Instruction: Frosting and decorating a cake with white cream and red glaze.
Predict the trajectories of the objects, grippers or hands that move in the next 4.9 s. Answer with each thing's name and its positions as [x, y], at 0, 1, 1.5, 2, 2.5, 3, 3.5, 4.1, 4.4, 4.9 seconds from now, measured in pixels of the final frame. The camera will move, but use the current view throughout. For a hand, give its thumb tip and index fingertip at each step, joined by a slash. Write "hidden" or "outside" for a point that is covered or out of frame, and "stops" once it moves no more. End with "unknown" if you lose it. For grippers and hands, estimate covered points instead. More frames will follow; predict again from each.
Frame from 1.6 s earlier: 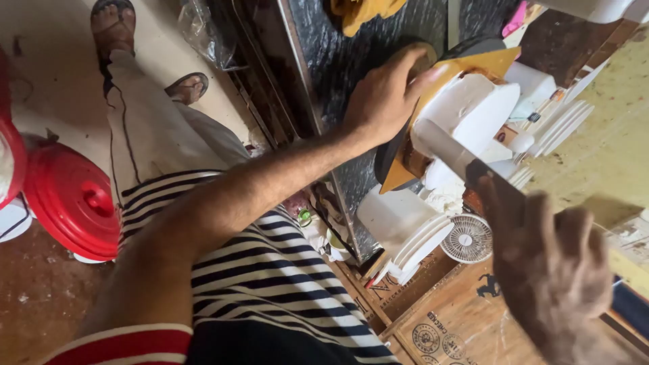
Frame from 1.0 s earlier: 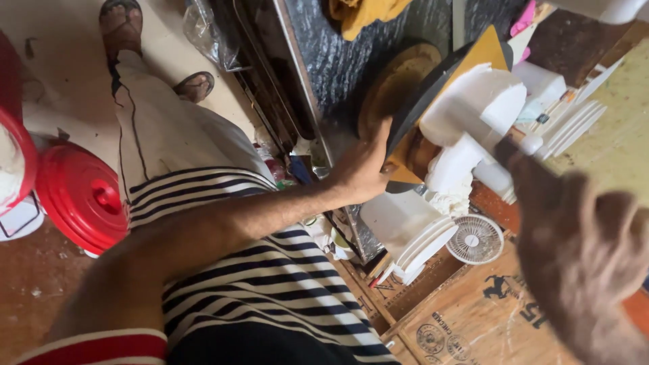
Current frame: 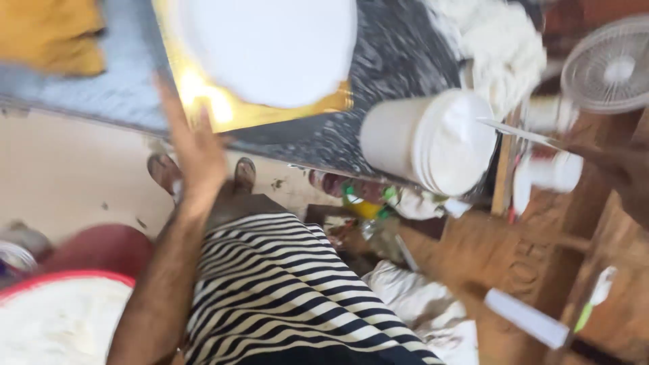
white frosted cake on gold board: [266, 43] [266, 64] [249, 75] [285, 23] [278, 7] [274, 5] [295, 10] [299, 7] [273, 16] outside
dark round cake turntable: [224, 82] [265, 130] [269, 131] [249, 116] [194, 44] [183, 32] [218, 49] [220, 45] [182, 38] [249, 114]
blue-handled icing spatula: [553, 143] [507, 249] [510, 206] [580, 129] [224, 15] outside outside outside [139, 29] [589, 163]
left hand: [214, 112]/[170, 76] [182, 111]/[178, 86] [199, 123]/[158, 111] [162, 44]/[136, 15] [177, 58]/[137, 28] [171, 49]/[134, 17] [240, 120]/[225, 110] [239, 119]/[226, 104] [175, 84]/[160, 60] [380, 160]/[359, 158]
right hand: [591, 165]/[572, 146] [532, 279]/[510, 264] [525, 199]/[515, 211] [603, 148]/[582, 132] [269, 19]/[229, 10] outside outside outside [163, 61]/[158, 34] [593, 201]/[599, 172]

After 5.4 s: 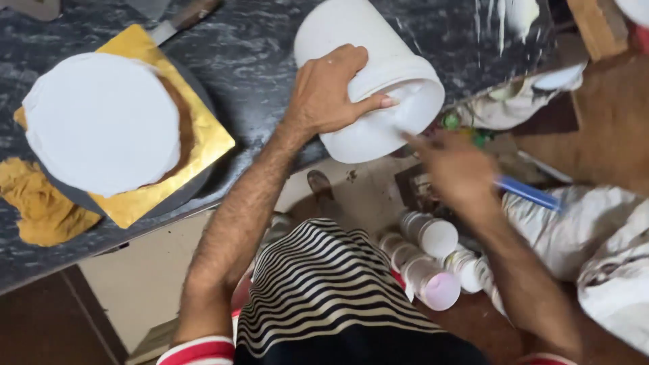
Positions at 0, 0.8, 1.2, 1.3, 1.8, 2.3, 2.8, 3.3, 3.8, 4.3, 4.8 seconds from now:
dark round cake turntable: [188, 188] [188, 188] [188, 188] [188, 188] [188, 188] [187, 145] [169, 118] [168, 114] [147, 106] [136, 98] [206, 131]
blue-handled icing spatula: [446, 159] [437, 181] [406, 211] [409, 190] [484, 182] [130, 135] outside [2, 197] [26, 207] [34, 236] outside
white bucket of cream: [369, 81] [361, 80] [366, 79] [367, 70] [343, 47] stops
left hand: [391, 103]/[358, 74] [369, 108]/[335, 91] [372, 101]/[334, 90] [343, 81]/[320, 82] [293, 129]/[289, 121] [189, 199]/[174, 180] [183, 201]/[171, 184] [176, 200]/[160, 186] [136, 201]/[123, 189] [94, 198]/[91, 183] [227, 206]/[220, 185]
right hand: [441, 167]/[406, 132] [450, 200]/[416, 177] [404, 206]/[392, 186] [409, 189]/[394, 173] [492, 198]/[477, 162] [134, 139]/[92, 106] outside outside/[1, 198] [11, 225]/[17, 203] [21, 245]/[13, 232] outside

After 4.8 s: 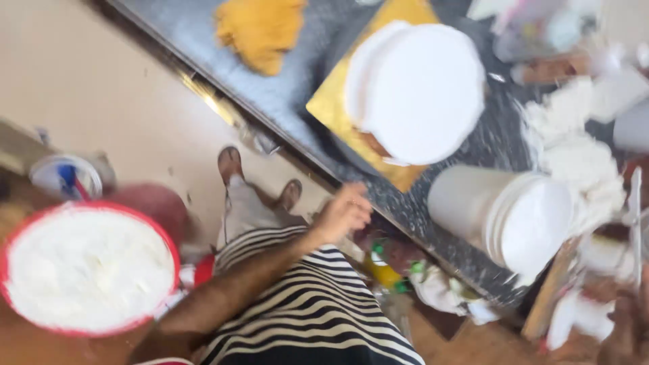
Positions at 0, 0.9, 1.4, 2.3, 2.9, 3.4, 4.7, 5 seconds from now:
white frosted cake on gold board: [416, 93] [416, 93] [416, 93] [416, 93] [409, 90] [404, 92] [399, 78] [433, 80]
dark round cake turntable: [340, 142] [340, 142] [340, 142] [340, 142] [381, 109] [391, 106] [387, 137] [381, 118]
blue-handled icing spatula: [636, 248] [433, 302] [464, 326] [524, 349] [406, 83] [399, 48] [386, 145] [527, 236]
white bucket of cream: [502, 215] [508, 234] [496, 236] [504, 211] stops
left hand: [359, 209]/[364, 187] [542, 268]/[529, 237] [529, 274]/[522, 242] [421, 212]/[411, 174] [363, 172]/[345, 142] [354, 170]/[348, 140] [328, 54]/[323, 37] [361, 20]/[361, 29]
right hand: [631, 305]/[643, 286] [442, 288]/[436, 280] [456, 348]/[458, 322] [526, 354]/[534, 322] [440, 93]/[415, 72] [425, 65]/[420, 45] [401, 154]/[398, 133] [540, 262]/[534, 227]

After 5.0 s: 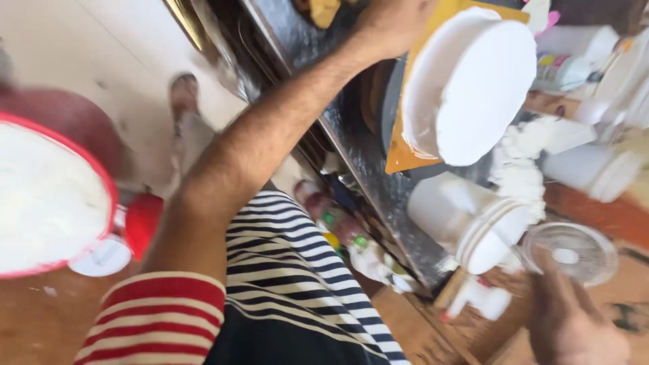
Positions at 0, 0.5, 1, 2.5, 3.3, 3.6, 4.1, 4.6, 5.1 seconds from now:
white frosted cake on gold board: [473, 87] [466, 69] [490, 109] [490, 103] [489, 109] [493, 111] [478, 101] [469, 98] [469, 101]
dark round cake turntable: [390, 101] [406, 139] [432, 176] [439, 180] [445, 185] [432, 179] [412, 146] [419, 168] [408, 144]
blue-handled icing spatula: [532, 264] [470, 305] hidden [481, 174] [483, 179] [482, 158] [480, 193] [481, 179] [471, 179]
left hand: outside/[428, 5] [415, 31]/[407, 29] [385, 171]/[382, 132] [371, 160]/[372, 120] [394, 191]/[382, 138] [377, 160]/[375, 114] [413, 33]/[394, 18] [448, 7]/[429, 13] [368, 128]/[363, 78]
right hand: [538, 288]/[541, 258] [453, 320]/[474, 303] [482, 299]/[505, 290] [459, 199]/[480, 177] [454, 205]/[476, 188] [453, 191]/[482, 170] [460, 203]/[482, 180] [458, 206]/[477, 186] [447, 209]/[470, 188]

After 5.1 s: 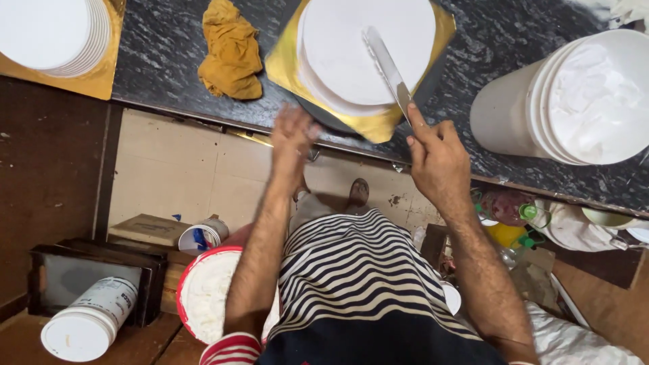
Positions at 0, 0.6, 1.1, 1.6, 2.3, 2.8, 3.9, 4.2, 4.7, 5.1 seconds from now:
dark round cake turntable: [335, 122] [363, 126] [343, 125] [341, 125] [346, 127] [379, 127] [336, 123] [365, 129] [374, 120] [314, 111]
blue-handled icing spatula: [406, 101] [434, 67] [407, 76] [419, 89] [391, 100] [448, 47] [442, 72] [431, 94] [362, 132] [585, 188]
left hand: [315, 133]/[296, 106] [257, 81]/[274, 71] outside [295, 87]/[304, 99] [367, 192]/[370, 147] [304, 122]/[299, 93] [283, 69]/[279, 55] [318, 118]/[305, 105] [343, 155]/[331, 117] [351, 156]/[346, 119]
right hand: [412, 140]/[411, 109] [427, 115]/[430, 83] [406, 124]/[409, 90] [419, 130]/[423, 99] [397, 141]/[397, 107] [441, 95]/[445, 65] [437, 116]/[439, 89] [435, 128]/[436, 102] [385, 159]/[381, 126] [557, 228]/[586, 193]

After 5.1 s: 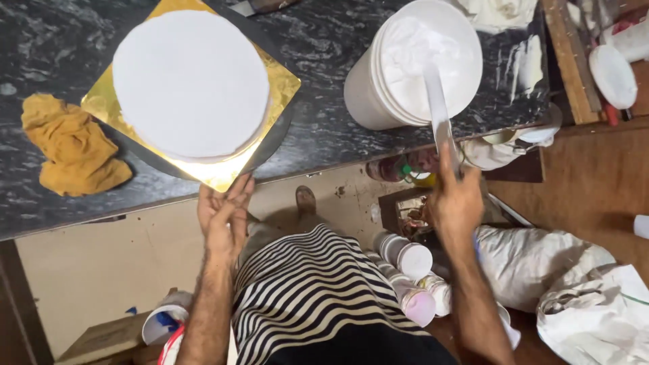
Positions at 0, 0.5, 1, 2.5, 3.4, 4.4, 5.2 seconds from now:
dark round cake turntable: [182, 172] [254, 160] stops
blue-handled icing spatula: [444, 140] [452, 116] [527, 189] [524, 97] hidden hidden hidden
white bucket of cream: [416, 67] [416, 67] [439, 71] [431, 99] stops
yellow cloth: [71, 147] [71, 147] [71, 147] [71, 147] [63, 144] [194, 246] [141, 238]
translucent plastic scraper: hidden hidden outside outside outside [194, 259] [179, 248]
left hand: [241, 198]/[220, 164] [301, 176]/[300, 164] [452, 40]/[418, 43] [273, 200]/[269, 197] [79, 100]/[58, 97] [198, 242]/[185, 235] [99, 239]/[114, 229]
right hand: [443, 181]/[447, 144] [467, 121]/[452, 124] [519, 220]/[525, 193] [457, 171]/[463, 146] outside [210, 256]/[220, 267] [207, 242]/[215, 252]

